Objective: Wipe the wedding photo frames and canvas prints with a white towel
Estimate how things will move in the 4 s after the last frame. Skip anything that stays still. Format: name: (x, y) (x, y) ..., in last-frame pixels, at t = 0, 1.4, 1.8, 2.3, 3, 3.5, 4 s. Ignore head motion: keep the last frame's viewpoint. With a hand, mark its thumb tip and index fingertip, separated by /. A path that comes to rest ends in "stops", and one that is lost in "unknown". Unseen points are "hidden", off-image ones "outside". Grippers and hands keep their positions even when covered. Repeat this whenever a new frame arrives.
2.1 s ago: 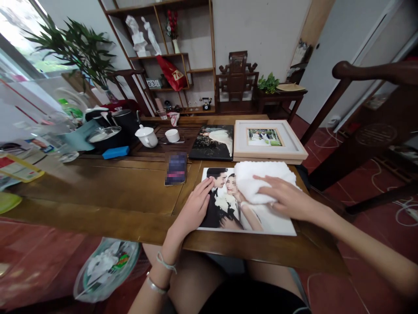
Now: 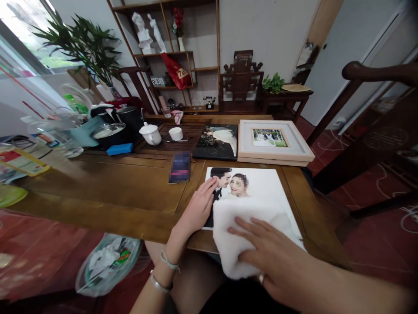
white towel: (251, 235) (246, 234) (235, 171) (262, 173) (266, 194) (276, 236) (266, 172)
right hand: (262, 268)/(235, 260) (225, 263)/(220, 254) (232, 183)/(220, 181) (268, 188)/(251, 183) (276, 212)/(256, 204) (312, 266)/(271, 263) (280, 190)/(255, 183)

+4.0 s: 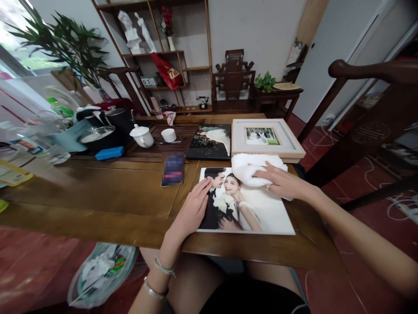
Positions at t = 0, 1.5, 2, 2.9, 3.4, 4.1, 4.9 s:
white towel: (259, 171) (254, 178) (249, 226) (247, 178) (241, 227) (240, 195) (245, 167)
right hand: (273, 188)/(249, 181) (258, 196)/(239, 191) (255, 263)/(235, 255) (249, 200)/(230, 193) (233, 263)/(220, 251) (237, 223)/(221, 213) (245, 179)/(232, 175)

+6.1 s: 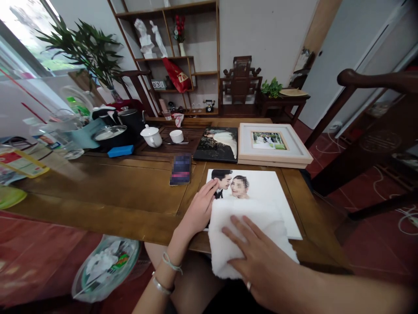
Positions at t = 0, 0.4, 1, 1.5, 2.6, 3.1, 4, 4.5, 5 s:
white towel: (250, 235) (251, 171) (253, 193) (250, 222) (259, 192) (272, 236) (281, 233) (267, 177) (278, 221)
right hand: (240, 272)/(227, 258) (247, 187)/(233, 181) (252, 225)/(236, 217) (253, 255)/(238, 248) (267, 215)/(250, 209) (280, 269)/(254, 257) (301, 261)/(274, 260) (275, 194)/(255, 188) (300, 246)/(273, 245)

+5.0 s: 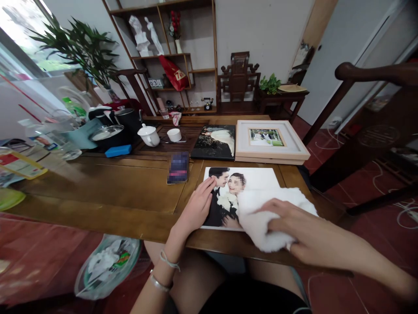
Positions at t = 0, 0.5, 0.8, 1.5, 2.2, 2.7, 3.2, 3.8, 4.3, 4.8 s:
white towel: (274, 217) (266, 178) (273, 209) (274, 200) (265, 176) (264, 227) (265, 189) (271, 182) (257, 220) (254, 186)
right hand: (296, 241)/(269, 241) (272, 196)/(254, 190) (290, 232)/(267, 228) (286, 224)/(263, 218) (267, 195)/(252, 189) (273, 260)/(249, 250) (268, 214)/(253, 210) (270, 201)/(255, 196) (263, 249)/(242, 242) (254, 211)/(236, 204)

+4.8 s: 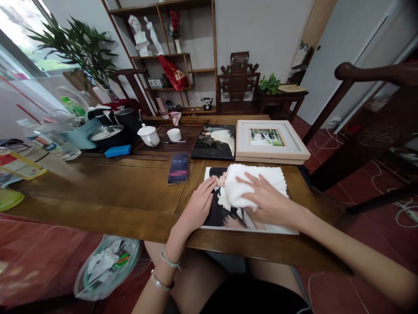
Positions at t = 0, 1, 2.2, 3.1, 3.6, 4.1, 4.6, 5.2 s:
white towel: (255, 186) (247, 227) (242, 213) (227, 168) (273, 181) (249, 173) (251, 232) (245, 204)
right hand: (255, 210)/(237, 204) (245, 262)/(227, 251) (224, 242)/(217, 229) (224, 177)/(215, 180) (271, 202)/(256, 197) (249, 188)/(235, 187) (255, 261)/(235, 258) (245, 232)/(228, 226)

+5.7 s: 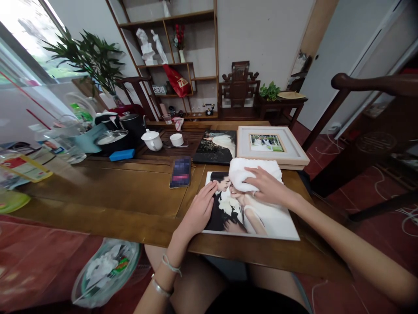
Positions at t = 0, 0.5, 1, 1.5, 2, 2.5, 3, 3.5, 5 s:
white towel: (255, 174) (253, 202) (254, 221) (260, 179) (255, 214) (274, 231) (268, 179) (278, 232) (246, 217)
right hand: (255, 192)/(242, 188) (263, 226)/(245, 220) (262, 249)/(240, 240) (265, 196)/(247, 191) (259, 242)/(243, 233) (269, 262)/(255, 251) (274, 196)/(258, 189) (283, 269)/(264, 259) (227, 244)/(228, 239)

